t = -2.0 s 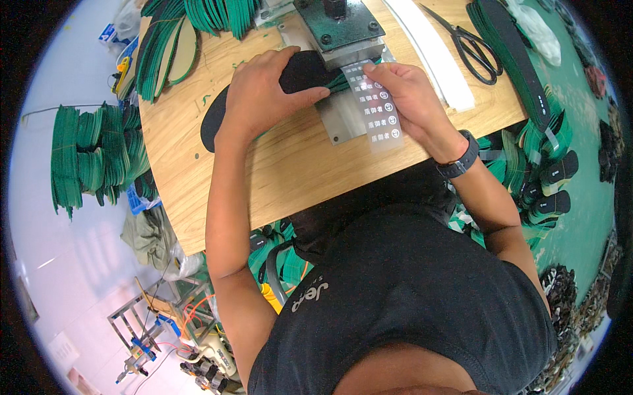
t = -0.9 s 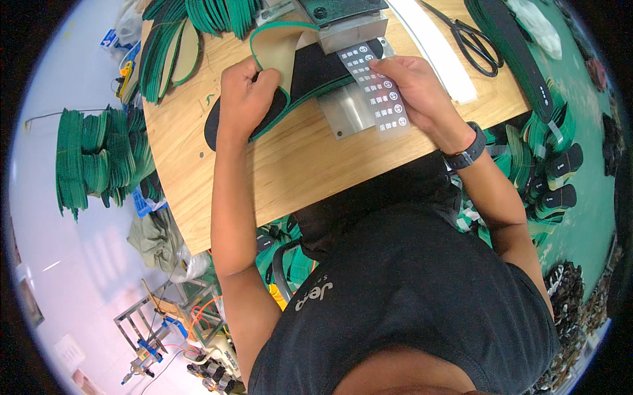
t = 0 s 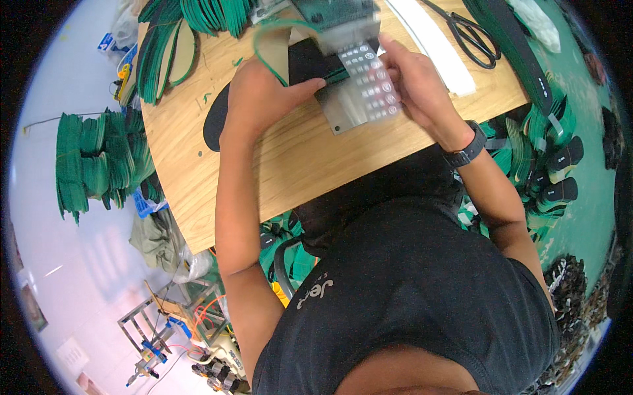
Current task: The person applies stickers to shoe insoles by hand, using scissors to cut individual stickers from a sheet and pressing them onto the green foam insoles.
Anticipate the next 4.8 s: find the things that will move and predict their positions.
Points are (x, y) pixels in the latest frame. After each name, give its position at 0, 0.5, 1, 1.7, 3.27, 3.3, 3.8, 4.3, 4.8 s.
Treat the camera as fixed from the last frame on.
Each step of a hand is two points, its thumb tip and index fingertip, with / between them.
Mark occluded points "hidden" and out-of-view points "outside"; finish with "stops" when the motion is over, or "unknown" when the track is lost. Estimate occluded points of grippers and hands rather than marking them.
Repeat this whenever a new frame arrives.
clear sticker sheet with white logos: (370, 81) (403, 79) (369, 73) (367, 73) (363, 66) (362, 65) (383, 65) (357, 58) (352, 62)
bunch of black and green insoles: (274, 57) (274, 60) (255, 59) (284, 62) (276, 63) (276, 63) (269, 55) (236, 55) (240, 56)
left hand: (319, 83)/(294, 54) (282, 67)/(275, 61) (261, 60)/(264, 58) (316, 83)/(298, 58) (298, 72)/(285, 59) (305, 76)/(290, 59) (313, 85)/(289, 57) (247, 63)/(245, 55) (251, 62)/(251, 58)
right hand: (376, 47)/(374, 72) (400, 53)/(393, 62) (364, 56)/(361, 68) (377, 53)/(373, 76) (370, 57)/(372, 82) (371, 56)/(373, 82) (399, 66)/(395, 79) (368, 60)/(374, 81) (363, 64)/(374, 87)

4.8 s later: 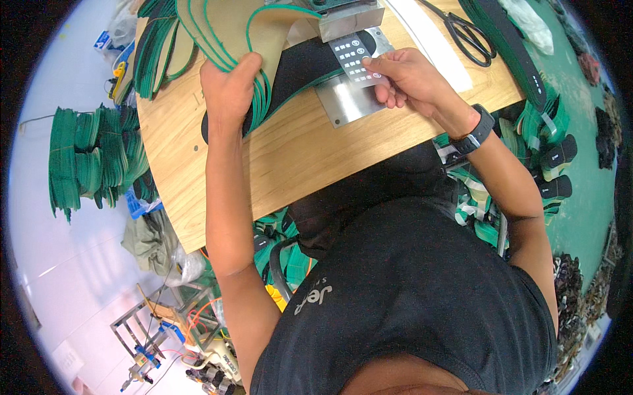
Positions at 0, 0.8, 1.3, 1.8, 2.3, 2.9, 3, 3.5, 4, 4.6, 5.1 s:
clear sticker sheet with white logos: (353, 56) (353, 58) (392, 44) (349, 51) (352, 57) (351, 52) (382, 52) (353, 49) (348, 54) (338, 86) (348, 100)
bunch of black and green insoles: (242, 47) (287, 50) (259, 46) (229, 49) (239, 51) (272, 45) (270, 40) (226, 45) (227, 48) (224, 45) (216, 41)
left hand: (253, 53)/(253, 49) (311, 76)/(290, 42) (288, 62)/(276, 57) (248, 56)/(249, 53) (257, 60)/(255, 55) (306, 82)/(285, 56) (300, 77)/(282, 63) (253, 60)/(247, 51) (254, 59)/(250, 53) (248, 58)/(241, 45) (242, 61)/(234, 44)
right hand: (364, 59)/(375, 81) (368, 58)/(372, 80) (401, 53)/(398, 69) (364, 58)/(373, 76) (367, 60)/(376, 78) (376, 60)/(379, 77) (396, 55)/(394, 70) (370, 59)/(373, 75) (364, 64)/(370, 80) (380, 110)/(390, 129) (402, 116)/(415, 126)

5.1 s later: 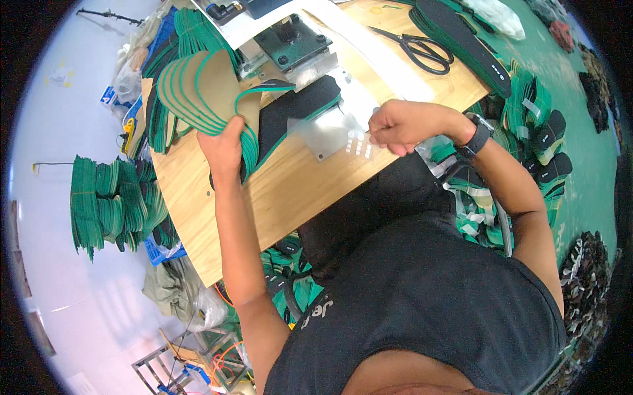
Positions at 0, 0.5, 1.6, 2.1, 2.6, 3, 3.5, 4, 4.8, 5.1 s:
clear sticker sheet with white logos: (329, 137) (335, 160) (335, 160) (335, 160) (335, 160) (335, 160) (342, 166) (337, 174) (311, 119) (326, 101)
bunch of black and green insoles: (213, 104) (212, 104) (161, 137) (133, 218) (131, 207) (149, 175) (190, 188) stops
left hand: (236, 117)/(228, 103) (237, 118)/(228, 102) (178, 138)/(163, 131) (119, 221)/(114, 212) (124, 208)/(114, 205) (152, 185)/(130, 170) (243, 166)/(228, 139) (310, 175)/(311, 169) (285, 149)/(270, 117) (296, 138)/(274, 107)
right hand: (376, 141)/(389, 147) (372, 94)/(375, 93) (336, 85)/(342, 97) unknown

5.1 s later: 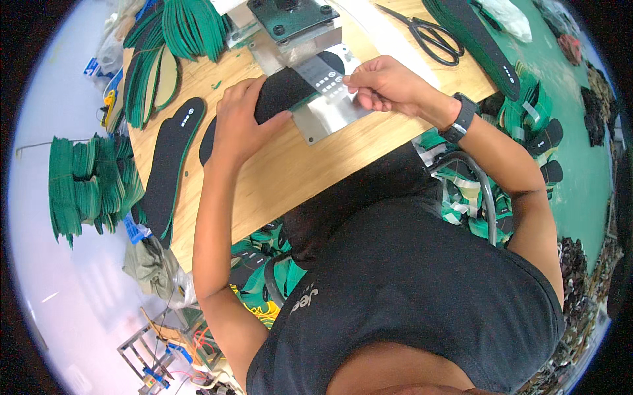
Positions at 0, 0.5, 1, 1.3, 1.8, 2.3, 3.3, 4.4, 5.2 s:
right hand: (343, 79)/(354, 91) (345, 78)/(351, 91) (345, 74)/(354, 91) (337, 78)/(349, 92) (339, 76)/(350, 92) (338, 76)/(349, 92) (332, 71)/(342, 85) stops

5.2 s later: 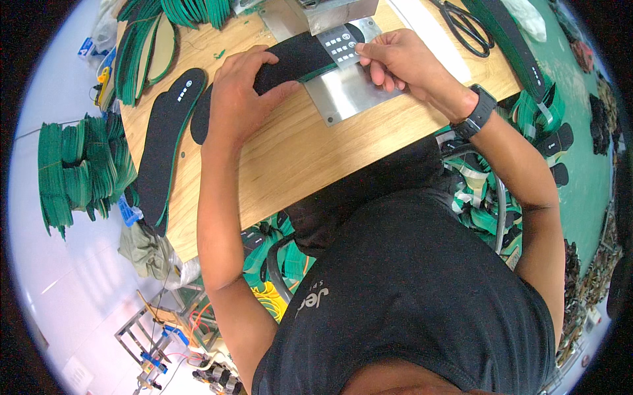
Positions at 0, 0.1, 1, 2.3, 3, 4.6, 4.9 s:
thin bunch of black and green insoles: (272, 68) (272, 68) (273, 67) (264, 75) (276, 69) (247, 72) (246, 72)
left hand: (292, 83)/(273, 59) (291, 82)/(272, 58) (300, 76)/(272, 60) (253, 63)/(248, 67) (296, 78)/(272, 47) (232, 66)/(237, 67) (230, 64)/(236, 66)
right hand: (356, 46)/(364, 64) (356, 45)/(364, 63) (372, 45)/(372, 57) (358, 48)/(366, 63) (379, 56)/(380, 50) (360, 64)/(354, 53) (358, 64)/(353, 53)

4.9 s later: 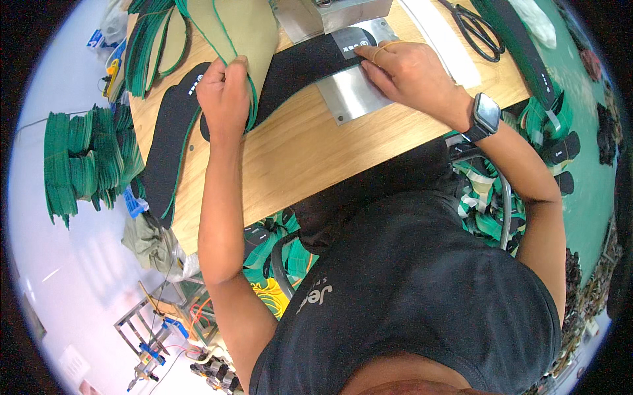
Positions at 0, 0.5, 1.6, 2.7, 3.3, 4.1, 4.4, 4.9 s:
bunch of black and green insoles: (170, 138) (170, 138) (170, 138) (171, 141) (186, 121) (193, 121) (198, 115) (234, 176)
thin bunch of black and green insoles: (257, 69) (255, 67) (279, 78) (173, 135) (192, 119) (198, 124) (201, 118) (241, 189)
thick stack of black and green insoles: (516, 44) (516, 44) (516, 44) (514, 44) (503, 34) (534, 33) (377, 122) (419, 21)
left hand: (240, 61)/(247, 62) (235, 60)/(242, 63) (275, 83)/(249, 61) (174, 143)/(160, 131) (186, 155)/(164, 130) (172, 155)/(155, 121) (177, 151)/(163, 122) (211, 221)/(190, 187)
right hand: (368, 65)/(363, 53) (388, 102)/(383, 83) (415, 104)/(409, 89) (518, 39)/(521, 43) (500, 32)/(516, 23) (555, 68)/(553, 35) (410, 150)/(411, 110) (466, 98)/(462, 26)

